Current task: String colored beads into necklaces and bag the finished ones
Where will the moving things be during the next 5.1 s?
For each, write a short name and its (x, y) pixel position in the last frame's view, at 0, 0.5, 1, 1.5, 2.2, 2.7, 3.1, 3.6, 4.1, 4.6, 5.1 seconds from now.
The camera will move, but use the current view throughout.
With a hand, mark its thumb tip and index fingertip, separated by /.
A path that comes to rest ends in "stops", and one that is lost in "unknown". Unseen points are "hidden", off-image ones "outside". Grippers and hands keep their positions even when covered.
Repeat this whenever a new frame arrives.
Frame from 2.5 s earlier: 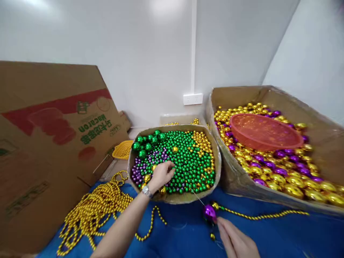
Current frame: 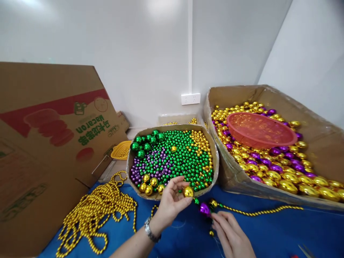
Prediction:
partly strung bead necklace: (214, 205) (213, 205) (213, 205) (214, 205) (210, 212) (207, 214) (208, 217) (210, 213) stops
long threading needle: hidden hidden hidden hidden hidden (194, 211) (209, 206) (205, 205) (200, 204) (197, 204) (195, 207)
medium purple bead: (205, 209) (210, 218) (210, 216) (208, 214) (204, 227) (201, 239) stops
small green bead: (196, 201) (204, 208) (203, 207) (200, 205) (198, 218) (196, 229) stops
medium gold bead: (188, 192) (197, 198) (196, 197) (192, 195) (197, 215) (200, 225) stops
small purple bead: hidden hidden hidden (182, 185) (191, 209) hidden hidden hidden hidden hidden hidden
large green bead: hidden hidden hidden hidden hidden hidden hidden hidden hidden (172, 176) (176, 184)
left hand: (192, 198)/(184, 179) (187, 191)/(189, 179) (161, 171)/(163, 172) (182, 182)/(183, 178) (191, 203)/(190, 206) (189, 195)/(188, 198) (192, 207)/(198, 199) (144, 154)/(145, 147) (144, 156)/(148, 155) (168, 172)/(172, 166) (173, 182)/(176, 174)

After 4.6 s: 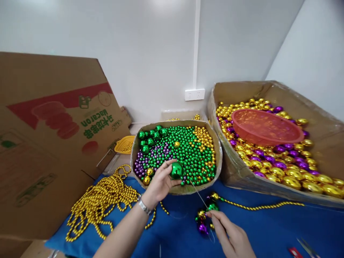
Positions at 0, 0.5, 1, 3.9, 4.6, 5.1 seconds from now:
partly strung bead necklace: (212, 207) (212, 207) (212, 207) (212, 207) (212, 207) (216, 214)
long threading needle: (200, 196) (198, 200) (203, 207) (202, 189) (198, 207) hidden
large green bead: (176, 170) (180, 177) (190, 193) (214, 206) (208, 221) (220, 245)
small gold bead: hidden hidden hidden (195, 178) (195, 202) (211, 235)
left hand: (172, 166)/(176, 160) (178, 175)/(180, 167) (193, 201)/(190, 180) (194, 175)/(197, 175) (196, 203)/(197, 197) (214, 233)/(215, 225)
right hand: (213, 220)/(206, 214) (215, 223)/(207, 215) (215, 221)/(208, 214) (227, 227)/(219, 223) (223, 240)/(216, 233) (230, 247)/(226, 252)

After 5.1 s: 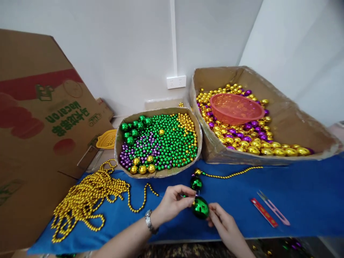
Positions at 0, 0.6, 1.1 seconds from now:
partly strung bead necklace: (197, 186) (192, 186) (190, 185)
large green bead: (200, 209) (165, 207) (178, 208)
small gold bead: (193, 202) (161, 201) hidden
left hand: (195, 200)/(196, 194) (159, 196)/(164, 196) (180, 188)/(182, 189)
right hand: (208, 209)/(206, 213) (172, 207)/(170, 213) (182, 199)/(177, 200)

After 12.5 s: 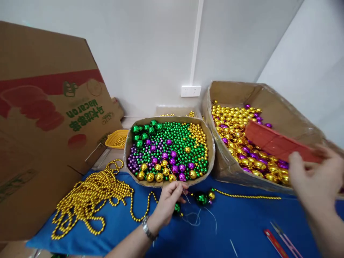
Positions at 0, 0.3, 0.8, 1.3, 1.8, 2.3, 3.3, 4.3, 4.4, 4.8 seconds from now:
long threading needle: (172, 174) (176, 174) (213, 180) (197, 187) (191, 193) (191, 196) (194, 200) (201, 185) stops
medium purple bead: (191, 166) (191, 166) (187, 166) (183, 167) (177, 171) (177, 174) (183, 184) (208, 198) stops
left hand: (182, 184)/(188, 189) (190, 189)/(197, 193) (192, 165)/(197, 163) (181, 164)/(184, 160) (175, 168)/(176, 164) (177, 172)/(178, 168) (183, 184)/(183, 178) (198, 170)/(200, 170) (194, 172)/(196, 172) (205, 165)/(206, 164)

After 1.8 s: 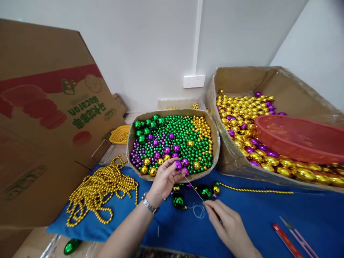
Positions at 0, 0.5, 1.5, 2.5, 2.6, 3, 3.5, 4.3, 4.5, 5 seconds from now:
long threading needle: (193, 188) (194, 191) (197, 195) (204, 180) (205, 178) (204, 178) (206, 178) (197, 181) (196, 180) (204, 173)
medium purple bead: (178, 166) (179, 169) (185, 179) (211, 193) (213, 194) (212, 193) (214, 194) (204, 192) (204, 192) (212, 190)
small green bead: hidden hidden hidden hidden hidden hidden hidden (189, 165) (190, 166) (208, 180)
left hand: (176, 163)/(177, 159) (178, 167)/(179, 163) (184, 179)/(185, 172) (201, 164)/(203, 164) (197, 166)/(200, 166) (209, 158)/(210, 158) (207, 156)/(208, 155) (188, 161)/(187, 162) (189, 165)/(187, 163) (198, 167)/(201, 165)
right hand: (208, 209)/(203, 204) (207, 210)/(202, 207) (208, 209)/(202, 204) (220, 206)/(214, 201) (222, 208)/(216, 201) (222, 207)/(216, 201) (223, 208)/(218, 202) (213, 207)/(208, 200) (213, 208)/(208, 201) (220, 205)/(215, 199)

